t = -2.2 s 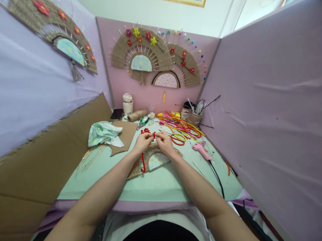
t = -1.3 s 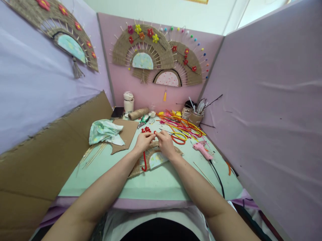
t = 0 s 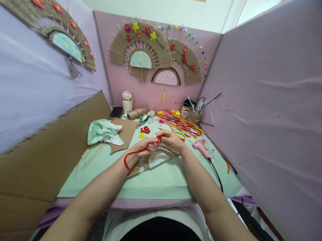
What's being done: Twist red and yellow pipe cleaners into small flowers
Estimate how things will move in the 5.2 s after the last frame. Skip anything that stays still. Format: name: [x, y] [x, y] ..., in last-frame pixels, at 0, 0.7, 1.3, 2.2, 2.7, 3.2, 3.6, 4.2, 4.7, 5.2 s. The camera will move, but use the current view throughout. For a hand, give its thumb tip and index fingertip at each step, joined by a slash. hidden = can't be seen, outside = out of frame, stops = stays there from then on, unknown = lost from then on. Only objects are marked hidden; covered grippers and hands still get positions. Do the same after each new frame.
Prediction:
red pipe cleaner: [138, 151] [141, 156] [144, 158] [146, 159] [146, 158] [145, 159] [145, 154] [144, 154] [145, 152] [141, 133]
left hand: [159, 141]/[157, 141] [158, 138]/[155, 141] [158, 136]/[157, 138] [158, 136]/[156, 139] [159, 135]/[158, 137] [160, 136]/[159, 140] [157, 134]/[156, 135] [158, 135]/[156, 136] [156, 134]/[157, 135] [157, 133]/[156, 133]
right hand: [160, 138]/[158, 136] [158, 136]/[160, 138] [159, 132]/[158, 134] [158, 132]/[159, 135] [157, 132]/[156, 133] [157, 133]/[157, 135] [158, 130]/[157, 134] [156, 135]/[158, 135] [159, 132]/[161, 132] [156, 134]/[158, 133]

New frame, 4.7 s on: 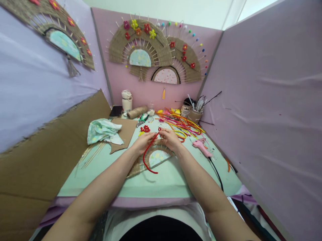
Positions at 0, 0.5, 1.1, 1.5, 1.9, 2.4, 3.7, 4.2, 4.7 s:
red pipe cleaner: [145, 151] [141, 132] [136, 129] [155, 135] [151, 144] [158, 148] [161, 146] [153, 146] [148, 152]
left hand: [156, 133]/[157, 134] [157, 133]/[156, 132] [155, 133]/[154, 133] [153, 132]/[154, 130] [150, 135]/[158, 129] [154, 130]/[154, 128] [154, 132]/[154, 134] [155, 133]/[156, 135] [157, 132]/[155, 133]
right hand: [159, 131]/[161, 131] [156, 133]/[158, 132] [159, 129]/[158, 131] [157, 130]/[158, 136] [156, 132]/[155, 135] [154, 135]/[154, 137] [157, 130]/[156, 132] stops

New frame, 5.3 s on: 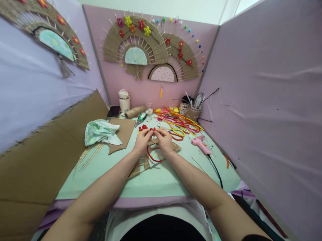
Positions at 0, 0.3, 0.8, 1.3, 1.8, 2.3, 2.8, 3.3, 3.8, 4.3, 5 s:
red pipe cleaner: [148, 150] [149, 149] [148, 146] [146, 150] [146, 146] [152, 132] [155, 133] [155, 134] [146, 143] stops
right hand: [154, 131]/[153, 131] [156, 131]/[153, 130] [160, 129]/[157, 129] [156, 132]/[153, 130] [156, 132]/[153, 134] [156, 131]/[155, 134] [157, 133]/[158, 136] [157, 133]/[158, 136] [156, 133]/[154, 130] [157, 132]/[157, 135] [157, 131]/[156, 131]

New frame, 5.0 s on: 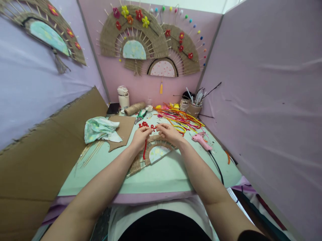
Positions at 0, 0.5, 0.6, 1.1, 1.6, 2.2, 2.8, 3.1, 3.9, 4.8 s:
red pipe cleaner: [146, 142] [147, 145] [146, 147] [151, 137] [154, 134] [153, 137] [155, 141] [158, 138] [159, 139] [162, 134]
right hand: [157, 127]/[156, 128] [156, 127]/[158, 131] [156, 127]/[157, 130] [156, 127]/[157, 129] [156, 128]/[157, 131] [156, 126]/[155, 130] [151, 132]/[153, 135] [155, 128]/[155, 130] stops

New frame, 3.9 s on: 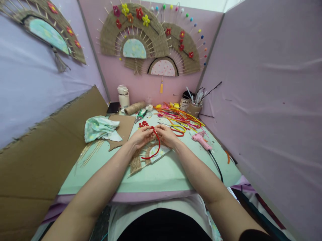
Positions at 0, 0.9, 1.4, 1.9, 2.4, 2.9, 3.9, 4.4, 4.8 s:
red pipe cleaner: [158, 138] [162, 134] [153, 135] [153, 134] [158, 132] stops
right hand: [154, 128]/[155, 129] [154, 128]/[154, 130] [155, 127]/[152, 125] [155, 128]/[153, 128] [157, 125]/[158, 125] [155, 126]/[155, 125] [156, 128]/[152, 127] [157, 126]/[154, 122] [157, 127]/[157, 129]

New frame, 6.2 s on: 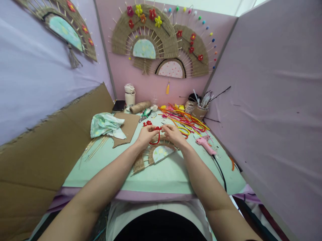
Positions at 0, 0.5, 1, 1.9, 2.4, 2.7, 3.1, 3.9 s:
left hand: [161, 131]/[159, 130] [161, 132]/[159, 131] [161, 132]/[160, 130] [161, 129]/[158, 128] [158, 126]/[157, 126] [150, 121]/[155, 124] [155, 124]/[157, 125] [157, 127]/[156, 128]
right hand: [162, 127]/[161, 130] [161, 130]/[162, 132] [162, 130]/[163, 132] [162, 126]/[161, 130] [158, 128]/[159, 131] [158, 128]/[159, 133] [157, 130]/[157, 132] [158, 132]/[158, 134]

